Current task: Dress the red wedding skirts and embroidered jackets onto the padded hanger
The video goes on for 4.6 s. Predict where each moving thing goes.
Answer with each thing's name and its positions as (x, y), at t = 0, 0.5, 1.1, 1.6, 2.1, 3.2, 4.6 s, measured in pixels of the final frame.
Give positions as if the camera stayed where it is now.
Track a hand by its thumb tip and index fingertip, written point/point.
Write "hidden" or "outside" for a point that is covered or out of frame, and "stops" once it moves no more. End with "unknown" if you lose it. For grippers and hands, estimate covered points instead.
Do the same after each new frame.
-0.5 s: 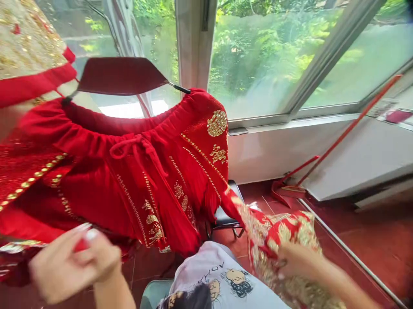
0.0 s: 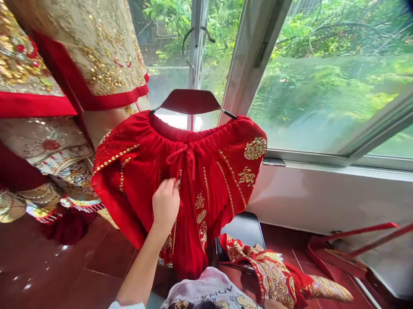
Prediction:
red jacket with gold embroidery: outside (306, 299) stops
red pleated wedding skirt: (184, 189) (186, 197) (189, 200) (184, 202) (183, 206) (189, 201) (204, 219)
left hand: (177, 183)/(180, 186) (179, 221)/(178, 218) (179, 215)/(179, 219) (182, 179)/(182, 172) (180, 185)/(179, 193) (158, 158)/(132, 134) unknown

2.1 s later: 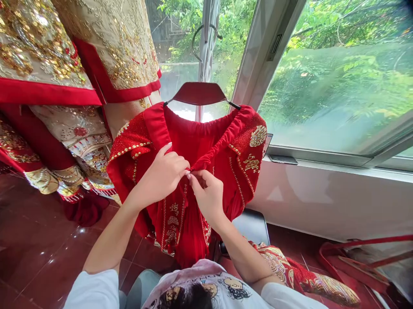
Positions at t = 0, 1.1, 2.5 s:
red pleated wedding skirt: (187, 189) (193, 185) (207, 206)
left hand: (185, 167)/(185, 175) (167, 144)/(146, 121) unknown
right hand: (189, 173)/(188, 178) (231, 137)/(260, 119) (270, 169)/(258, 165)

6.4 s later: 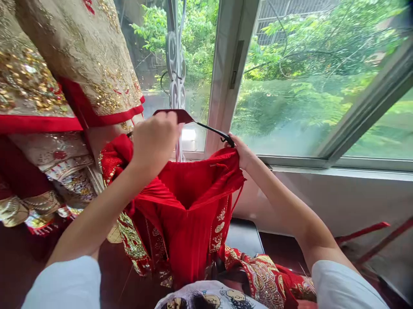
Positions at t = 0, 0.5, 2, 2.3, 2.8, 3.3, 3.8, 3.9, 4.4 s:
red pleated wedding skirt: (181, 213) (186, 205) (178, 200) (174, 193) (174, 199) (174, 196) (174, 194) (175, 191) (179, 189)
dark red padded hanger: (176, 116) (171, 119) (169, 119) (167, 117) (166, 119) (167, 118) (174, 117) stops
left hand: (180, 129)/(176, 130) (213, 125)/(205, 127) (196, 125)/(201, 132) (155, 136)/(149, 128) (108, 130)/(106, 139) unknown

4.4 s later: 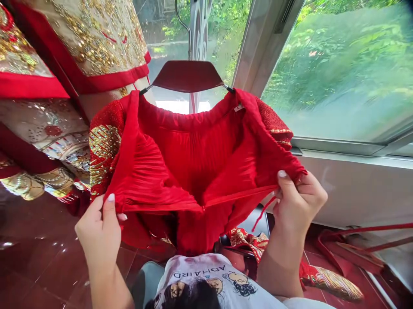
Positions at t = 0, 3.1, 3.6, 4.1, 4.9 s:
red pleated wedding skirt: (194, 180) (197, 173) (201, 174) (203, 170) (203, 167)
left hand: (111, 196)/(118, 197) (170, 204)/(169, 206) (199, 196)/(200, 198) (196, 204)/(194, 211) (196, 203)/(197, 202)
right hand: (278, 171)/(280, 180) (243, 182)/(236, 185) (203, 195)/(200, 196) (201, 204)/(200, 207) (200, 195)/(201, 205)

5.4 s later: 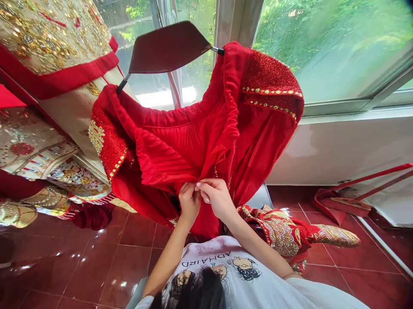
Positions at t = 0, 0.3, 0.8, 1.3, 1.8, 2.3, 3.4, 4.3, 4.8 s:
left hand: (196, 186)/(199, 195) (195, 186)/(199, 193) (192, 181)/(191, 177) (198, 179)/(202, 182) (197, 179)/(202, 183) (189, 169)/(191, 170) (192, 178)/(195, 178) (195, 133)/(201, 138) (194, 144)/(227, 140)
right hand: (198, 184)/(200, 193) (197, 182)/(198, 192) (194, 177)/(191, 186) (198, 173)/(198, 181) (198, 168)/(197, 177) (191, 169)/(188, 177) (192, 160)/(189, 167) (206, 160)/(199, 165) (209, 163)/(203, 170)

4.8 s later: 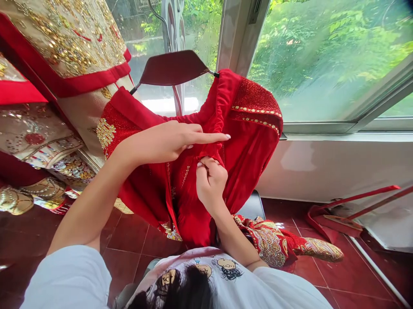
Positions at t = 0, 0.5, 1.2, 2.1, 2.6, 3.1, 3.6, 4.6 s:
left hand: (189, 147)/(217, 145) (190, 139)/(194, 141) (190, 154)/(197, 151) (196, 154)/(190, 151) (194, 156)/(187, 153) (194, 155)/(188, 155) (187, 150)/(192, 154) (195, 161)/(200, 159)
right hand: (201, 165)/(196, 170) (201, 164)/(198, 176) (200, 165)/(193, 169) (200, 164)/(201, 159) (201, 163)/(198, 162) (200, 163)/(197, 163) (200, 166)/(193, 168) (201, 165)/(211, 156)

